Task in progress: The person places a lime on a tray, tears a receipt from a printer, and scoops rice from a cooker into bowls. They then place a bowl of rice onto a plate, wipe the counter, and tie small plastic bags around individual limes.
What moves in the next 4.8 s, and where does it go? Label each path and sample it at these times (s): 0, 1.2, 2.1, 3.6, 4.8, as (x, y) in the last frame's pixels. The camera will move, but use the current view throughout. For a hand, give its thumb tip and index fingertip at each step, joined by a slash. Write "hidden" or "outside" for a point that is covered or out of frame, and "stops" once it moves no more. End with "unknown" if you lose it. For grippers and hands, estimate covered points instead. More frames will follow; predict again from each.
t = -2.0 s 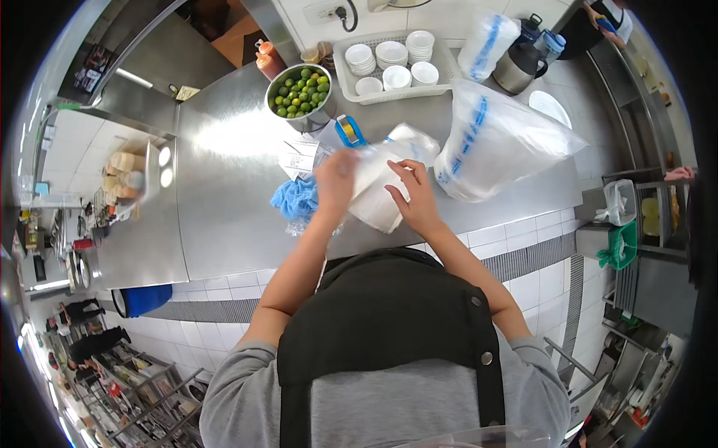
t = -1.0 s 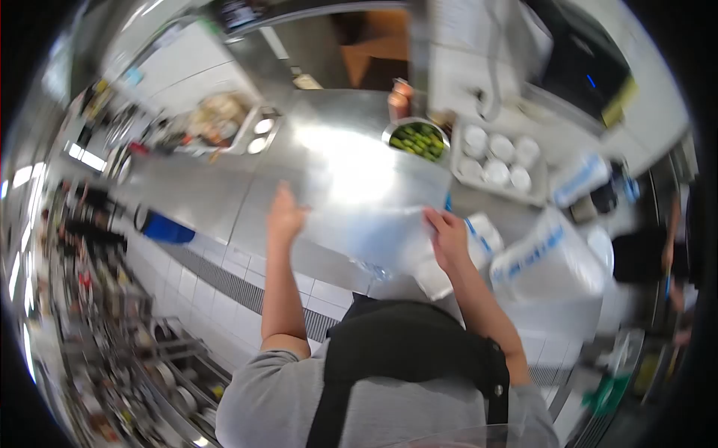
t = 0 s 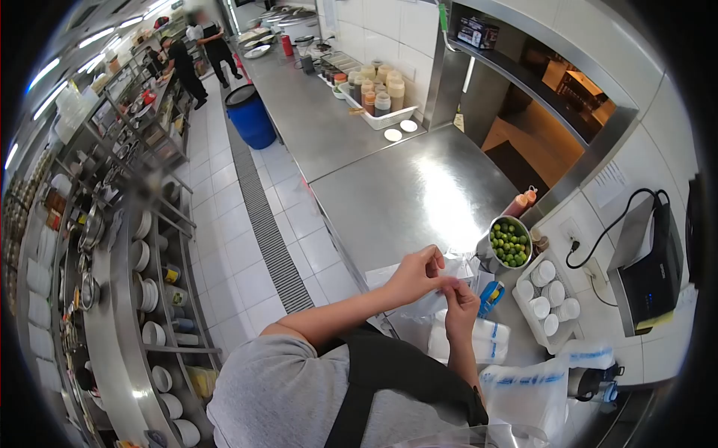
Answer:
translucent plastic bag with blue print: (417, 300) (423, 305) (511, 420) (524, 396) (524, 395)
left hand: (453, 281)/(438, 272) (478, 297)/(468, 291) (547, 387)/(545, 385) (519, 367)/(517, 365) (386, 175)/(382, 181)
right hand: (443, 285)/(444, 288) (444, 321)/(452, 317) outside (520, 415)/(519, 408) (427, 373)/(428, 375)

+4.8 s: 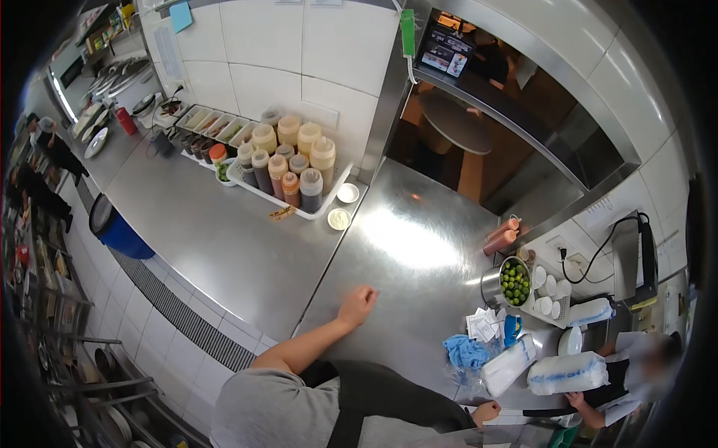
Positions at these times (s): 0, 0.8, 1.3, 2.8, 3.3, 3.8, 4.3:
left hand: (376, 292)/(372, 296) (391, 293)/(383, 298) (393, 294)/(386, 299) outside outside outside outside
right hand: (494, 403)/(495, 402) (481, 400)/(490, 398) (482, 402)/(491, 400) (497, 372)/(510, 374) unknown

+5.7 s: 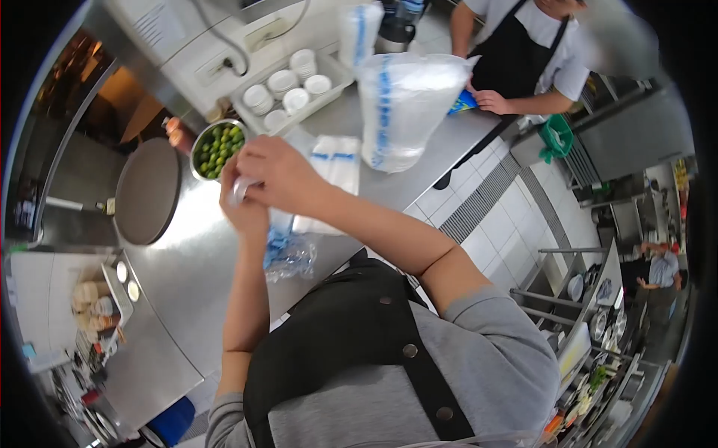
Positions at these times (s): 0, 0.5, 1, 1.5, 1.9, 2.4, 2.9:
translucent plastic bag with blue print: (267, 211) (284, 192) (270, 171) (264, 195) (266, 171) (289, 200) (288, 183)
left hand: (261, 177)/(250, 160) (238, 178)/(243, 166) (249, 232)/(252, 217) (192, 234)/(199, 232) (241, 184)/(251, 191) (284, 173)/(275, 177) (254, 166)/(236, 167)
right hand: (248, 190)/(249, 175) (307, 152)/(302, 152) (272, 118)/(276, 125) (302, 116)/(312, 116) (286, 178)/(285, 161) (295, 188)/(299, 185) (311, 146)/(306, 137)

